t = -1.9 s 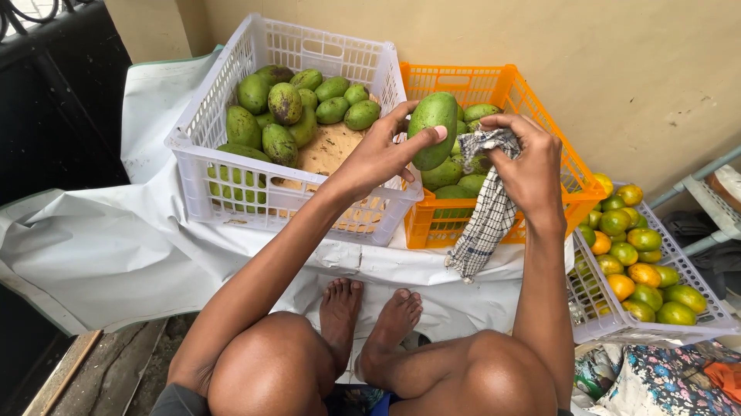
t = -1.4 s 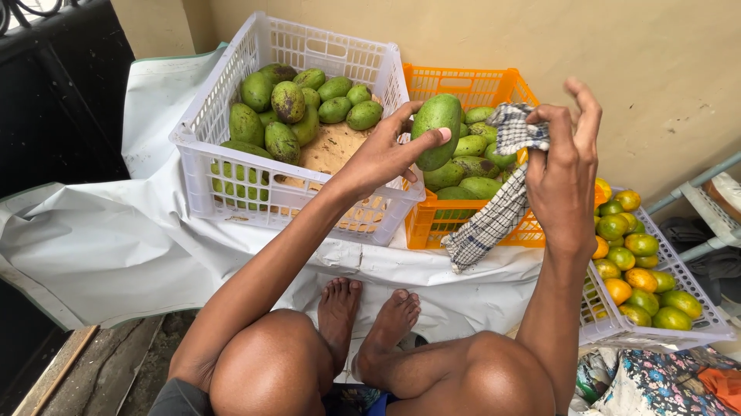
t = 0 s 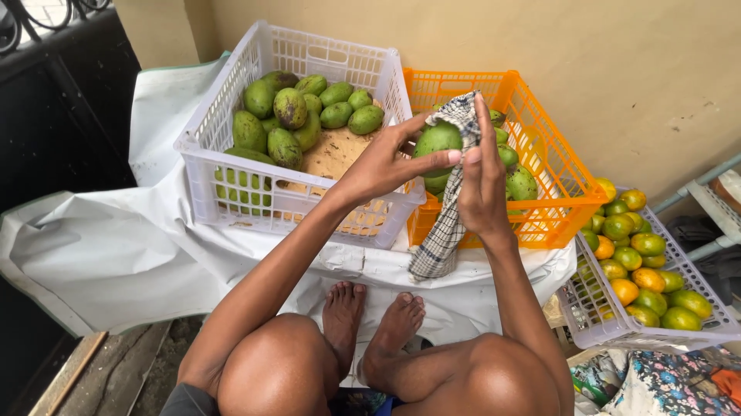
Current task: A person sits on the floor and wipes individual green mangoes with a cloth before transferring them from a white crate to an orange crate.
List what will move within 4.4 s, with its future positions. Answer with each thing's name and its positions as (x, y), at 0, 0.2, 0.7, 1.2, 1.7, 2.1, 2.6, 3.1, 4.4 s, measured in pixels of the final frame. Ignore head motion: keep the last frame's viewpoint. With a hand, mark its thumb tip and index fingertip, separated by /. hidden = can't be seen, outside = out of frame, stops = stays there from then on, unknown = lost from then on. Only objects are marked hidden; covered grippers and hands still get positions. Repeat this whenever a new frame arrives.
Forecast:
green mango: (439, 147) (439, 145) (420, 122) (435, 111) (449, 140) (434, 150) (440, 131) (450, 152) (442, 131)
checkered cloth: (449, 196) (451, 198) (442, 198) (432, 190) (435, 210) (430, 203) (435, 199) (431, 205) (443, 195)
left hand: (464, 155)/(452, 113) (452, 167)/(437, 113) (441, 143)/(414, 92) (442, 131)/(420, 81) (456, 161)/(447, 113) (438, 166)/(435, 131) (446, 150)/(436, 105) (447, 174)/(453, 131) (450, 153)/(443, 107)
right hand: (477, 152)/(481, 98) (488, 143)/(482, 105) (434, 164)/(460, 110) (447, 159)/(460, 104) (479, 155)/(452, 121) (440, 172)/(460, 108) (474, 158)/(475, 110) (492, 151)/(460, 125) (453, 176)/(474, 111)

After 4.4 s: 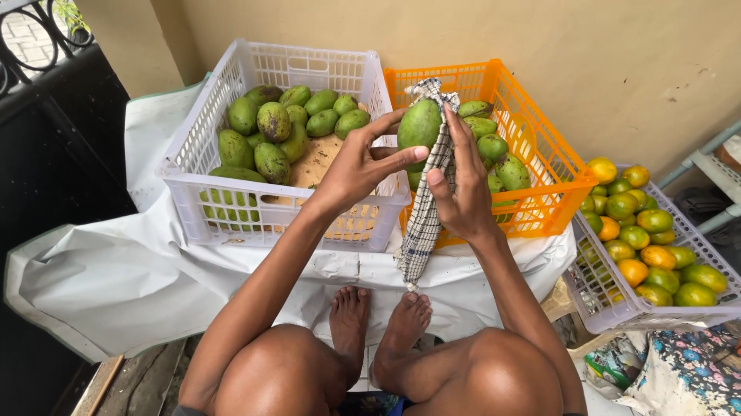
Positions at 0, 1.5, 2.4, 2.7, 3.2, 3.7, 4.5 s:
green mango: (419, 131) (419, 128) (425, 121) (426, 144) (419, 159) (425, 154) (419, 145)
checkered cloth: (426, 194) (427, 200) (424, 208) (422, 217) (420, 216) (422, 218) (422, 210)
left hand: (428, 152)/(418, 106) (428, 147)/(420, 97) (427, 140)/(413, 102) (434, 172)/(426, 113) (429, 185)/(415, 141) (429, 181)/(411, 138) (437, 165)/(416, 115)
right hand: (432, 175)/(449, 107) (435, 175)/(451, 109) (421, 157)/(453, 110) (411, 167)/(443, 116) (406, 172)/(431, 125) (421, 164)/(446, 137) (400, 173)/(461, 103)

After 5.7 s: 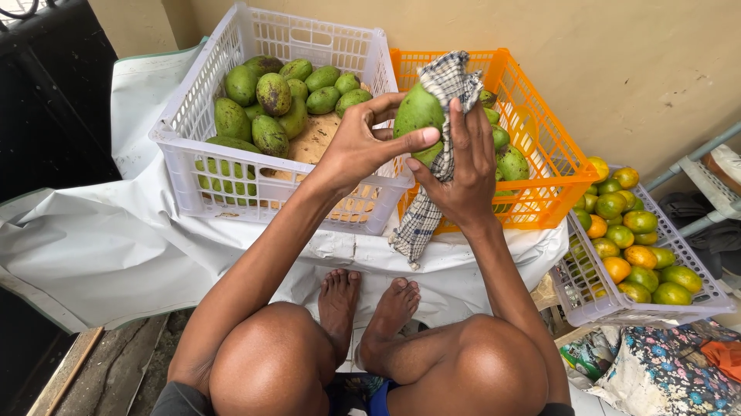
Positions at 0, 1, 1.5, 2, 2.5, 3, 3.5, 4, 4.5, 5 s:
green mango: (419, 121) (416, 101) (413, 113) (405, 108) (429, 136) (405, 136) (429, 143) (447, 158) (413, 111) (415, 106)
checkered cloth: (433, 179) (428, 193) (429, 176) (426, 167) (434, 191) (425, 172) (431, 199) (442, 211) (423, 177) (428, 175)
left hand: (434, 137)/(423, 98) (435, 126)/(418, 87) (443, 133)/(410, 80) (434, 137)/(404, 82) (435, 165)/(421, 105) (433, 156)/(411, 102) (435, 175)/(437, 110) (446, 193)/(456, 127) (431, 139)/(415, 95) (436, 125)/(424, 94)
right hand: (407, 165)/(457, 102) (417, 185)/(447, 95) (438, 188)/(446, 102) (427, 186)/(429, 102) (455, 159)/(468, 93) (414, 182)/(435, 107) (484, 135)/(453, 123) (490, 121)/(466, 136) (446, 178)/(443, 102) (438, 194)/(451, 109)

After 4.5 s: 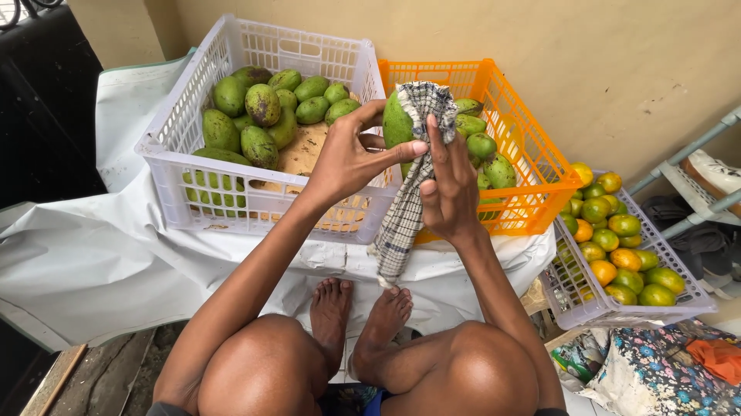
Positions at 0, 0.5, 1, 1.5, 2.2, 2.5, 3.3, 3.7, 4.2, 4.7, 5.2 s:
green mango: (399, 122) (401, 117) (416, 148) (416, 143) (413, 142) (391, 144) (388, 155) (424, 157) (410, 114) (429, 148) (411, 105)
checkered cloth: (410, 187) (415, 185) (427, 193) (417, 201) (414, 202) (407, 206) (406, 198) (415, 217) (410, 200) (418, 212) (417, 194)
left hand: (417, 150)/(401, 106) (422, 136)/(410, 106) (435, 171)/(426, 126) (432, 176)/(408, 119) (423, 168)/(412, 111) (412, 163)/(396, 110) (414, 167)/(404, 116) (435, 186)/(421, 131) (423, 147)/(416, 105) (432, 185)/(423, 121) (425, 132)/(409, 93)
right hand: (432, 188)/(428, 114) (425, 204)/(437, 120) (441, 190)/(460, 102) (446, 196)/(451, 106) (430, 179)/(451, 104) (394, 204)/(404, 123) (386, 208)/(386, 140) (466, 161)/(449, 114) (415, 208)/(438, 127) (464, 172)/(450, 104) (438, 179)/(450, 108)

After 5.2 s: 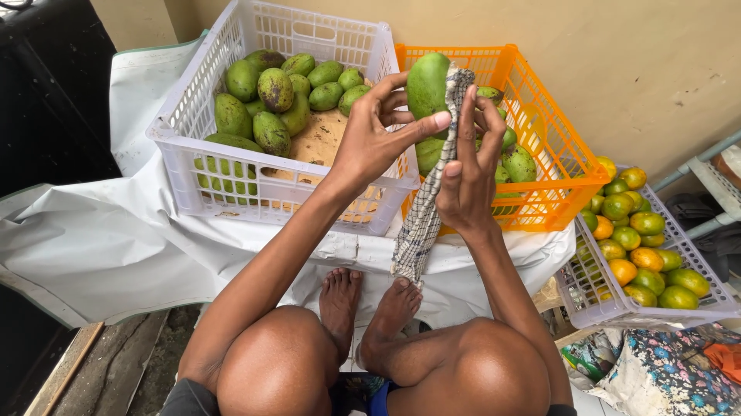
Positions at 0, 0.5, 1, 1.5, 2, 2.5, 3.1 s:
green mango: (430, 90) (444, 132) (424, 99) (412, 134) (448, 125) (442, 141) (447, 137)
checkered cloth: (433, 185) (434, 199) (434, 174) (427, 178) (431, 203) (429, 204) (433, 213)
left hand: (444, 119)/(428, 78) (452, 163)/(436, 100) (435, 135)/(416, 68) (425, 141)/(411, 127) (455, 159)/(441, 96) (448, 177)/(450, 106) (446, 173)/(445, 110)
right hand: (456, 170)/(471, 93) (480, 164)/(476, 88) (443, 181)/(452, 103) (410, 186)/(411, 113) (474, 156)/(476, 86) (482, 146)/(463, 91) (499, 119)/(472, 114)

